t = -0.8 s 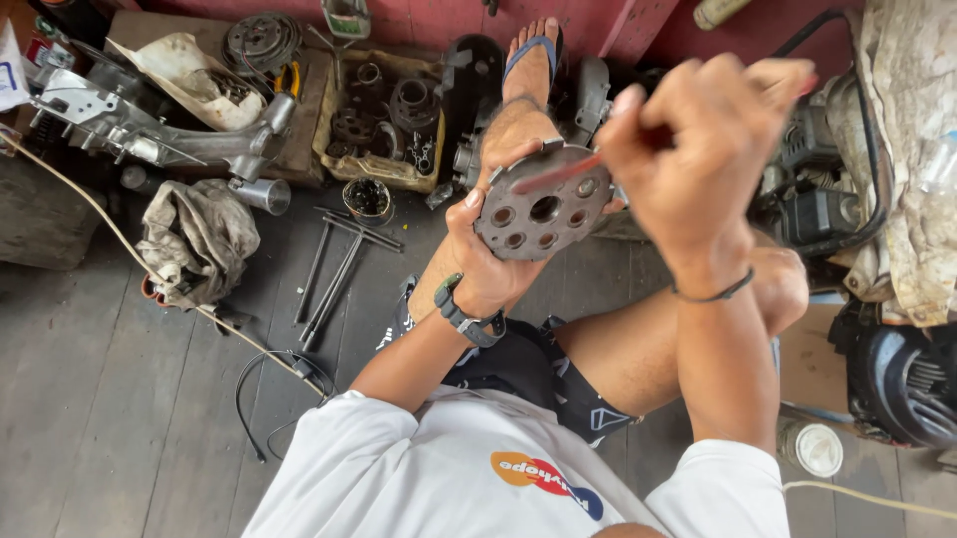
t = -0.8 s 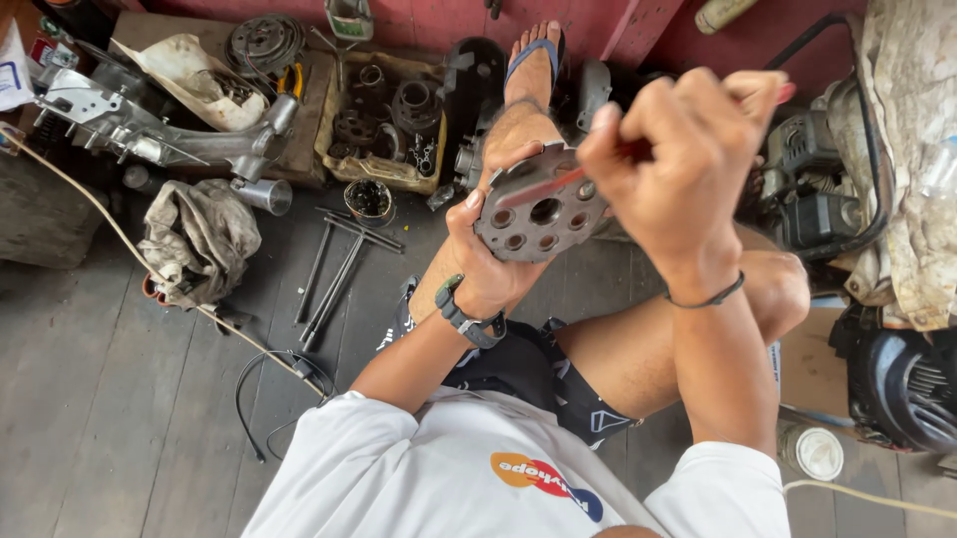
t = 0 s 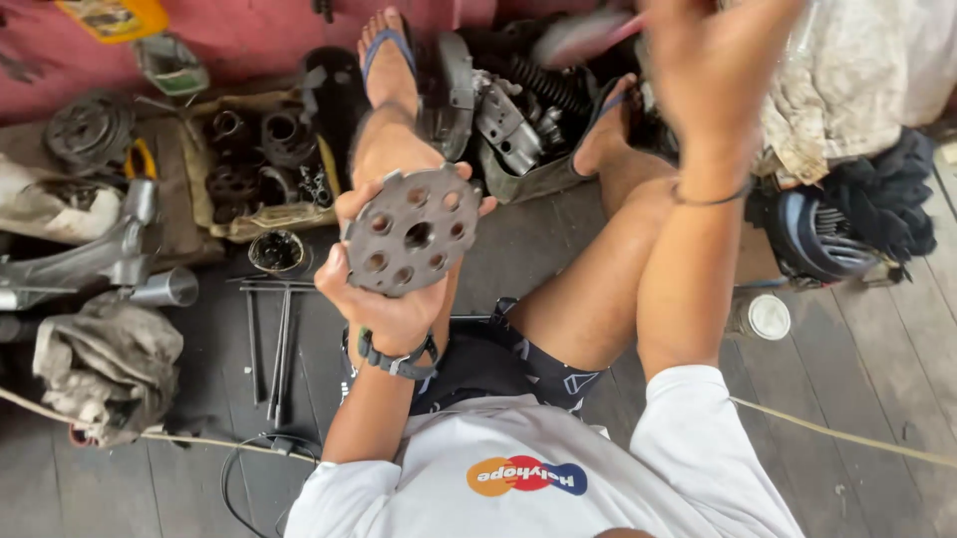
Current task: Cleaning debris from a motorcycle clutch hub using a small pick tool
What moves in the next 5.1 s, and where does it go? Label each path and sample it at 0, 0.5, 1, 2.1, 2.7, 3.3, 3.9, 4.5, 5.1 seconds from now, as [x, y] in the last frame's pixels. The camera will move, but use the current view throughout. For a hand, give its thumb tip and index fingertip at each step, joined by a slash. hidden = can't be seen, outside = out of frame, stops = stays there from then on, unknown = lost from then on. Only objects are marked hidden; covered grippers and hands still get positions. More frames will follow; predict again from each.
round perforated metal clutch hub: [414, 232] [418, 219] [384, 217] [435, 201] [431, 206] [437, 211] [444, 218] [450, 218] [452, 218]
small red-handled brush: [628, 27] [540, 81] hidden [545, 42] [546, 78] [527, 103] [510, 138] [519, 137] [512, 143]
left hand: [337, 247]/[384, 184] [346, 225]/[388, 166] [306, 231]/[343, 166] [355, 180]/[413, 139] [360, 181]/[417, 134] [373, 185]/[428, 141] [389, 199]/[442, 154] [397, 198]/[446, 155] [398, 200]/[445, 156]
right hand: outside/[684, 42] outside outside outside/[573, 40] [512, 14]/[567, 83] [489, 44]/[534, 98] [454, 103]/[507, 145] [480, 80]/[533, 134] [474, 97]/[523, 141]

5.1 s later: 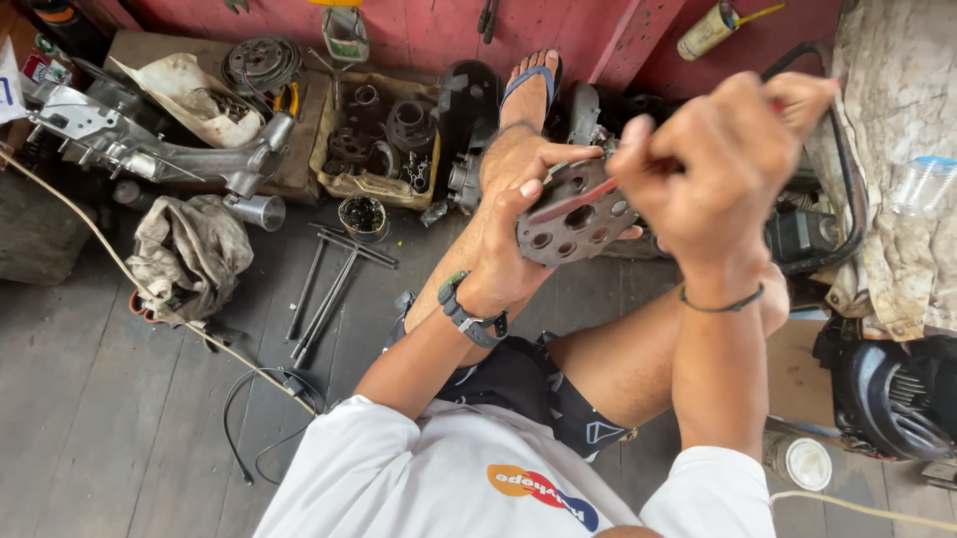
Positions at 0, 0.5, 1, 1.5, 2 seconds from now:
small red-handled brush: [661, 163] [708, 143] [654, 170] [716, 134] [656, 161]
right hand: [644, 112]/[670, 165] [706, 82]/[723, 145] [627, 116]/[661, 176] [706, 75]/[732, 144] [628, 105]/[654, 155]

